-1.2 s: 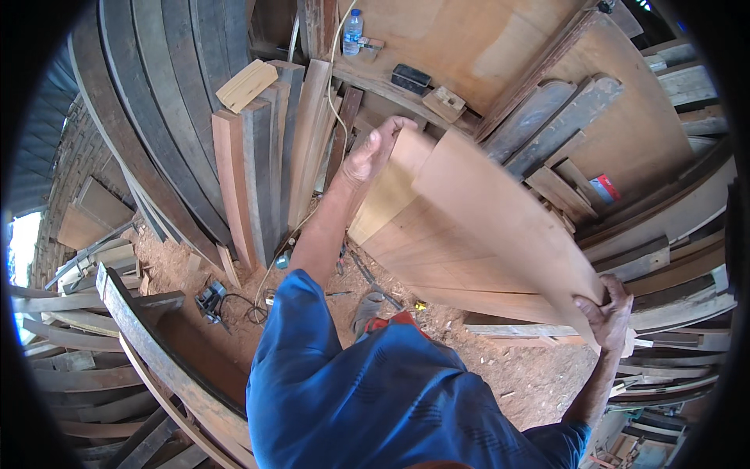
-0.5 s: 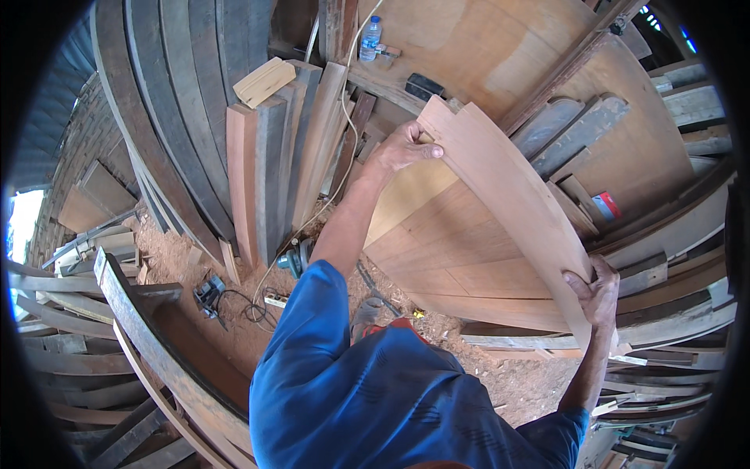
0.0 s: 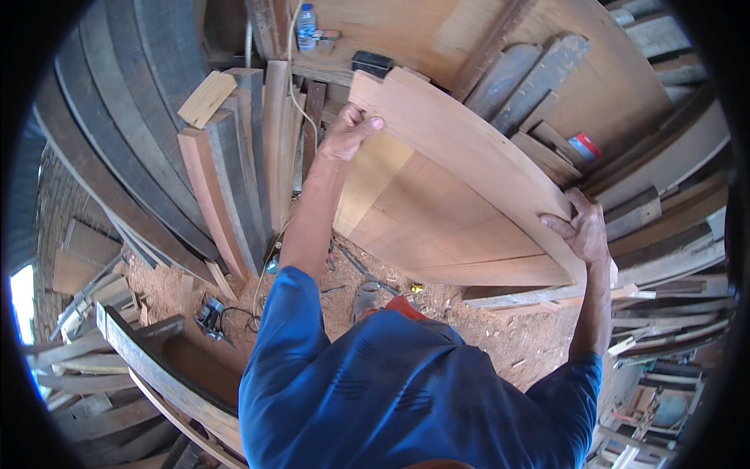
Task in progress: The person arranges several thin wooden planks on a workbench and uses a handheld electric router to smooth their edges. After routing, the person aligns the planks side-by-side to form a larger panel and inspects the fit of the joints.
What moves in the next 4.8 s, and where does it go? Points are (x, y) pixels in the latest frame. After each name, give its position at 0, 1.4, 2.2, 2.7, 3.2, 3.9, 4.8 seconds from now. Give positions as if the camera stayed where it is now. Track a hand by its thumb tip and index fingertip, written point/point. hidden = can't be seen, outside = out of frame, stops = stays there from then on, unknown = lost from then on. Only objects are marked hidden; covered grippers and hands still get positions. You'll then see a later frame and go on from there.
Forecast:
curved wooden rail with tenons: (490, 158) (470, 181) (517, 204) (600, 318) (605, 366) (585, 399) (579, 397)
wooden plank panel with pale stripe: (436, 225) (448, 237) (482, 262) (533, 303) (493, 300) (506, 333) (509, 327)
left hand: (380, 121)/(382, 112) (333, 109)/(337, 90) (431, 178)/(433, 160) (541, 314)/(562, 294) (557, 361)/(582, 341) (527, 409)/(562, 389) (517, 387)/(561, 388)
right hand: (545, 221)/(563, 196) (592, 236)/(612, 198) (575, 283)/(591, 257) (589, 339)/(608, 320) (633, 401)/(641, 351) (621, 426)/(618, 407) (615, 367)/(608, 361)

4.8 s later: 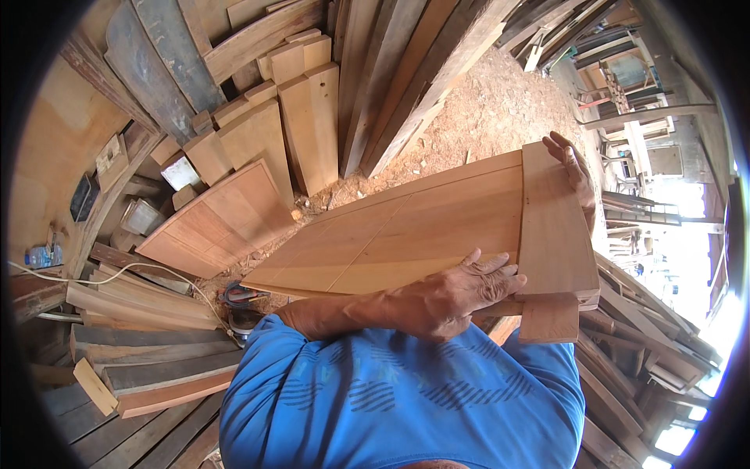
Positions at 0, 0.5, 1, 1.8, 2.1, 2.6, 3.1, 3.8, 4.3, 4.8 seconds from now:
curved wooden rail with tenons: (555, 234) (460, 138) (331, 83) (200, 172) (196, 156) (205, 124) (249, 132) (321, 132) (221, 142) (212, 108)
wooden plank panel with pale stripe: (404, 240) (397, 221) (332, 195) (246, 254) (243, 250) (254, 225) (318, 203) (371, 195) (296, 186) (292, 172)
left hand: (468, 311)/(521, 279) (345, 236)/(357, 184) (162, 179)/(147, 154) (109, 287)/(85, 281) (101, 272)/(81, 262) (100, 255)/(99, 248) (98, 249)/(55, 257) (169, 166)/(152, 167) (133, 176)/(122, 171) (139, 121)/(124, 122)
right hand: (568, 147)/(552, 137) (568, 94)/(533, 80) (433, 91)/(438, 58) (282, 148)/(293, 87) (303, 112)/(311, 55) (335, 78)/(355, 38) (377, 92)/(377, 50) (438, 86)/(427, 85) (430, 112)/(422, 107) (413, 151)/(407, 155)

